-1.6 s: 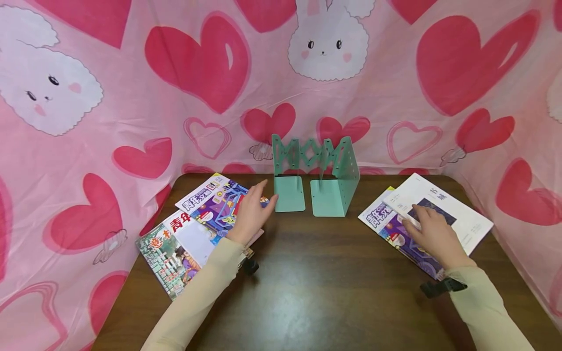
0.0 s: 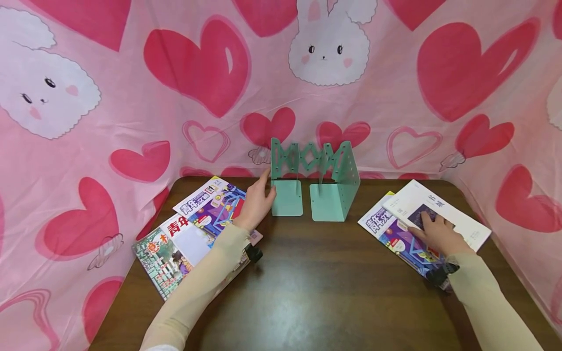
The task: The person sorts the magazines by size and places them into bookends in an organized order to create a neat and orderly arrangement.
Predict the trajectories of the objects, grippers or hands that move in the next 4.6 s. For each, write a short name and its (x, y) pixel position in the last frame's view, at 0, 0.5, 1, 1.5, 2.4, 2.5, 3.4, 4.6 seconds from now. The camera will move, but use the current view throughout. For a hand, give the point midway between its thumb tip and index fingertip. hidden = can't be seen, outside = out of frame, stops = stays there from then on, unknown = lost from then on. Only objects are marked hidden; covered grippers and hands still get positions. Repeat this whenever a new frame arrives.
white magazine with dark square picture: (436, 220) (436, 219) (437, 219) (437, 220) (441, 219) (443, 217) (437, 198) (396, 209)
right hand: (421, 225) (421, 228) (422, 225) (424, 222) (432, 220) (436, 218) (440, 216) (396, 224)

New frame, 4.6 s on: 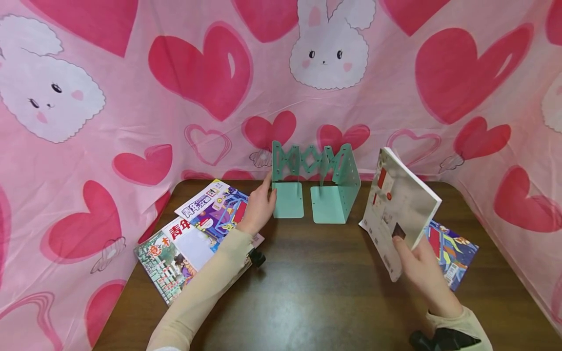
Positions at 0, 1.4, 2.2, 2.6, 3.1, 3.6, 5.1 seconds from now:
white magazine with dark square picture: (397, 210) (357, 193) (344, 180) (340, 178) (337, 176) stops
right hand: (396, 224) (356, 207) (343, 192) (339, 190) (338, 187) (336, 189) (334, 190)

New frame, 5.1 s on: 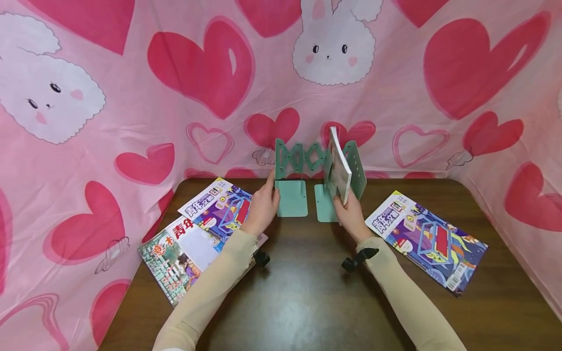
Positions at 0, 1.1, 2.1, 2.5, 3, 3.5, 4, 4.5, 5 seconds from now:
right hand: (338, 189) (345, 209) (389, 224) (402, 231) (405, 239) stops

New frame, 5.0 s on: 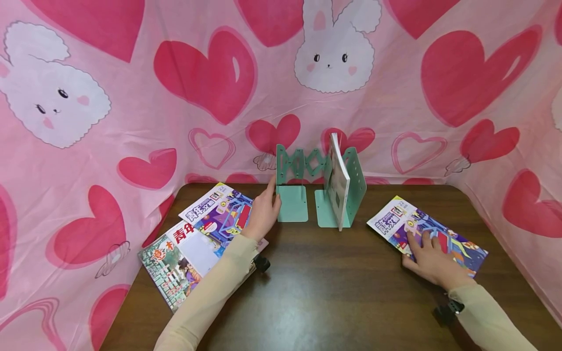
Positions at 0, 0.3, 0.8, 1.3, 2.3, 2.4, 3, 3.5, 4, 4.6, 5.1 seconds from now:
purple illustrated magazine with yellow back: (428, 242) (428, 241) (428, 241) (434, 241) (440, 207) (444, 206) (424, 214) (408, 216) (389, 222) (371, 224) (352, 218)
right hand: (407, 248) (409, 248) (413, 248) (417, 242) (451, 229) (449, 228) (430, 232) (410, 239) (390, 246) (371, 256) (353, 248)

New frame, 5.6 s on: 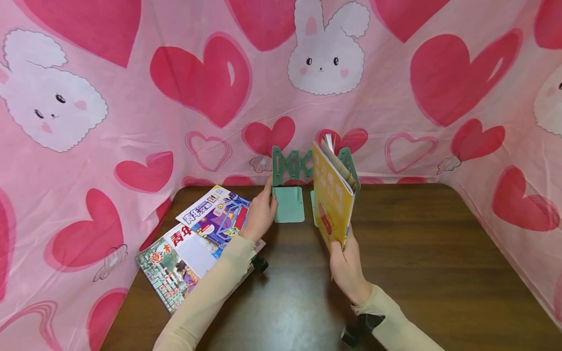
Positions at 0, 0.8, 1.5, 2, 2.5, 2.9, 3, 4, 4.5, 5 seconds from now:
purple illustrated magazine with yellow back: (333, 198) (318, 176) (309, 170) (304, 172) (304, 176) (303, 177) (303, 177) (302, 180) stops
right hand: (334, 224) (320, 196) (311, 188) (307, 187) (305, 189) (304, 190) (305, 191) (302, 194) (303, 199) (306, 206)

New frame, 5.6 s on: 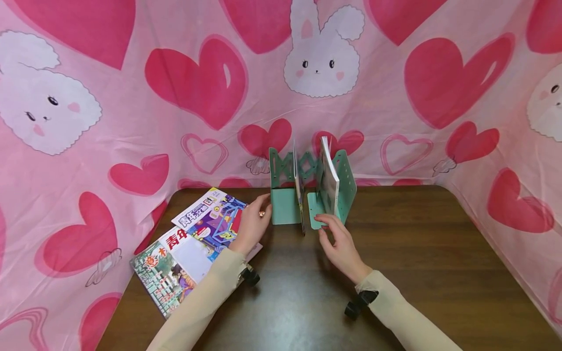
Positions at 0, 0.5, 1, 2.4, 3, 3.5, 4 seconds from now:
left hand: (271, 201) (273, 215) (279, 236) (283, 257) (274, 255) (249, 242) (221, 224)
right hand: (317, 227) (332, 237) (340, 243) (355, 184) stops

